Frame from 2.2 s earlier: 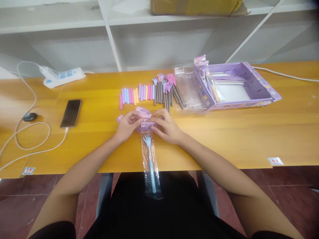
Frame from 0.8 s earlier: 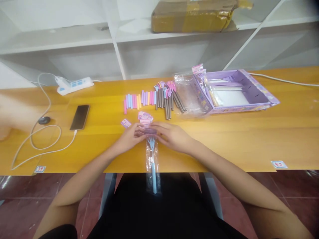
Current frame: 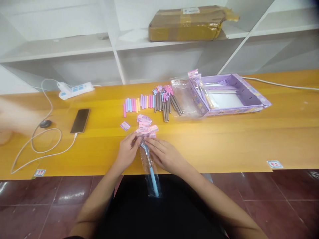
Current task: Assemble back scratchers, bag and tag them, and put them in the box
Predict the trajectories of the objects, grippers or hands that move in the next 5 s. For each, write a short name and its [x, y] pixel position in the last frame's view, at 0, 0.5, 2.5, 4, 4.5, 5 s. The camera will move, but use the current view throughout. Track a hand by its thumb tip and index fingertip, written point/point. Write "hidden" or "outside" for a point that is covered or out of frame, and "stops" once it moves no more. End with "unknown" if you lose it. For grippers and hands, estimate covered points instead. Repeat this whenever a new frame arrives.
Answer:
blue back scratcher in tagged clear bag: [151, 167] [150, 168] hidden [202, 91] stops
left hand: [142, 138]/[143, 138] [140, 139]/[142, 140] [142, 143]/[143, 133] [91, 118]/[78, 116] [101, 117]/[94, 111] [123, 112]/[123, 109]

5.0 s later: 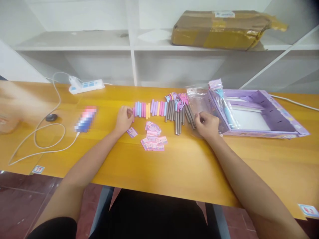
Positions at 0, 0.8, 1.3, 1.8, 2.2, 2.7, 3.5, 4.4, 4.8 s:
pink handle grip: [134, 112] [132, 112] [133, 112] [132, 113] [132, 113] [132, 113] [137, 143] [152, 160] [153, 160]
telescopic metal rod with pink claw: [190, 112] [190, 112] [190, 112] [190, 112] [190, 112] [188, 108] [203, 126] [196, 165] [194, 165]
left hand: [131, 115]/[132, 112] [132, 116]/[132, 111] [133, 117]/[132, 109] [132, 116]/[131, 109] [132, 116]/[133, 111] [132, 114]/[134, 112] [142, 141]/[144, 142] [153, 164]/[162, 159] [152, 163]/[161, 160]
right hand: [195, 115]/[200, 122] [190, 116]/[193, 122] [177, 121]/[184, 126] [179, 120]/[183, 123] [178, 118]/[178, 117] [176, 118]/[180, 118] [198, 114]/[199, 121] [206, 160]/[194, 164] [215, 162]/[195, 165]

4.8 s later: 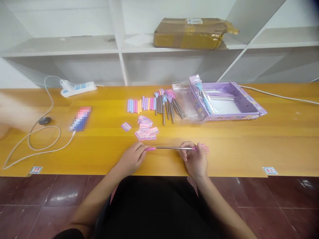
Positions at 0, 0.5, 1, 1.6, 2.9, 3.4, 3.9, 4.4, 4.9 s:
pink handle grip: [147, 149] [147, 150] [143, 145] [148, 150] [148, 154] [148, 155] [148, 155] [153, 157] [154, 158]
telescopic metal rod with pink claw: [181, 148] [181, 149] [181, 149] [185, 149] [186, 155] [186, 155] [186, 155] [177, 157] [174, 158]
left hand: [146, 151]/[154, 148] [145, 151]/[153, 148] [140, 149]/[137, 148] [144, 152]/[147, 149] [144, 155]/[148, 152] [143, 156]/[148, 154] [144, 156]/[148, 153] [149, 159]/[152, 157] [150, 160]/[154, 159]
right hand: [197, 142]/[182, 148] [195, 143]/[182, 148] [196, 143]/[182, 148] [202, 143]/[187, 148] [204, 147]/[188, 155] [204, 147]/[187, 156] [204, 147]/[186, 156] [183, 151]/[165, 153] [178, 152]/[159, 154]

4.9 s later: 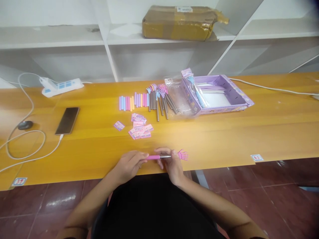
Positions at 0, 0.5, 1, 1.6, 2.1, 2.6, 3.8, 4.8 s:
pink handle grip: [149, 157] [145, 155] [139, 152] [144, 158] [135, 151] [100, 152] [104, 150] [145, 155]
telescopic metal rod with pink claw: [169, 156] [168, 154] [159, 149] [153, 157] [157, 149] [169, 146] [176, 143] [159, 153]
left hand: [145, 160]/[149, 158] [141, 156]/[144, 153] [139, 154]/[142, 150] [145, 160]/[144, 157] [135, 152]/[137, 149] [100, 153]/[106, 149] [105, 152]/[108, 148] [143, 155]/[143, 152]
right hand: [173, 149]/[154, 152] [171, 151]/[157, 144] [169, 149]/[164, 147] [159, 158]/[154, 157] [172, 148]/[169, 150] [224, 142]/[222, 144] [235, 139]/[232, 138] [175, 150]/[167, 151]

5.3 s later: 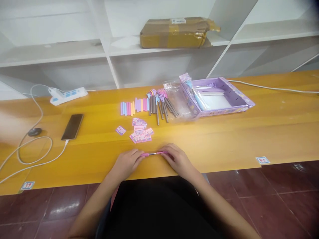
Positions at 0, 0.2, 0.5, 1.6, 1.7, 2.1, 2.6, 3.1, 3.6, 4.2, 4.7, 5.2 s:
pink handle grip: [144, 155] [143, 155] [143, 156] [97, 153] [98, 153] [100, 152] [105, 150] [121, 151] [145, 156] [142, 156] [142, 157] [105, 155]
telescopic metal rod with pink claw: [158, 153] [157, 153] [157, 155] [172, 149] [173, 148] [174, 145] [174, 142] [165, 142] [157, 154] [156, 153] [159, 155] [171, 151]
left hand: [144, 157]/[145, 156] [144, 157]/[144, 156] [145, 158]/[142, 159] [98, 155]/[101, 154] [99, 155]/[101, 154] [101, 154]/[104, 152] [106, 152]/[109, 150] [121, 153]/[125, 150] [144, 157]/[145, 158] [145, 157]/[143, 158] [142, 159]/[139, 159] [105, 155]/[105, 157]
right hand: [162, 154]/[158, 152] [161, 155]/[158, 155] [163, 155]/[159, 155] [234, 146]/[230, 146] [233, 145]/[229, 145] [234, 143]/[234, 140] [234, 139]/[232, 132] [201, 140]/[196, 132] [167, 153]/[158, 151] [161, 155]/[156, 149] [169, 153]/[165, 154] [227, 146]/[226, 149]

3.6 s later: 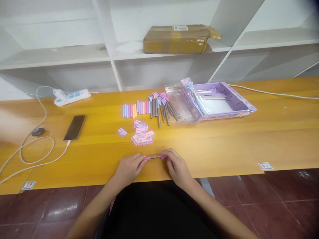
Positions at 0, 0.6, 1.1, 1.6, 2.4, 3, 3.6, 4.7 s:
pink handle grip: [146, 159] [144, 158] [143, 159] [106, 157] [103, 155] [110, 155] [147, 162] [144, 159]
telescopic metal rod with pink claw: [158, 157] [157, 156] [160, 157] [172, 154] [177, 151] [172, 149] [160, 159] [158, 156]
left hand: [146, 160]/[146, 160] [146, 160]/[145, 160] [144, 161]/[140, 161] [107, 156]/[106, 158] [106, 157]/[106, 155] [112, 158]/[113, 156] [147, 163]/[147, 161] [143, 159]/[145, 161]
right hand: [168, 156]/[160, 154] [162, 158]/[158, 152] [170, 156]/[166, 157] [230, 151]/[228, 153] [241, 149]/[244, 145] [219, 142]/[219, 140] [167, 158]/[163, 152] [173, 150]/[167, 138]

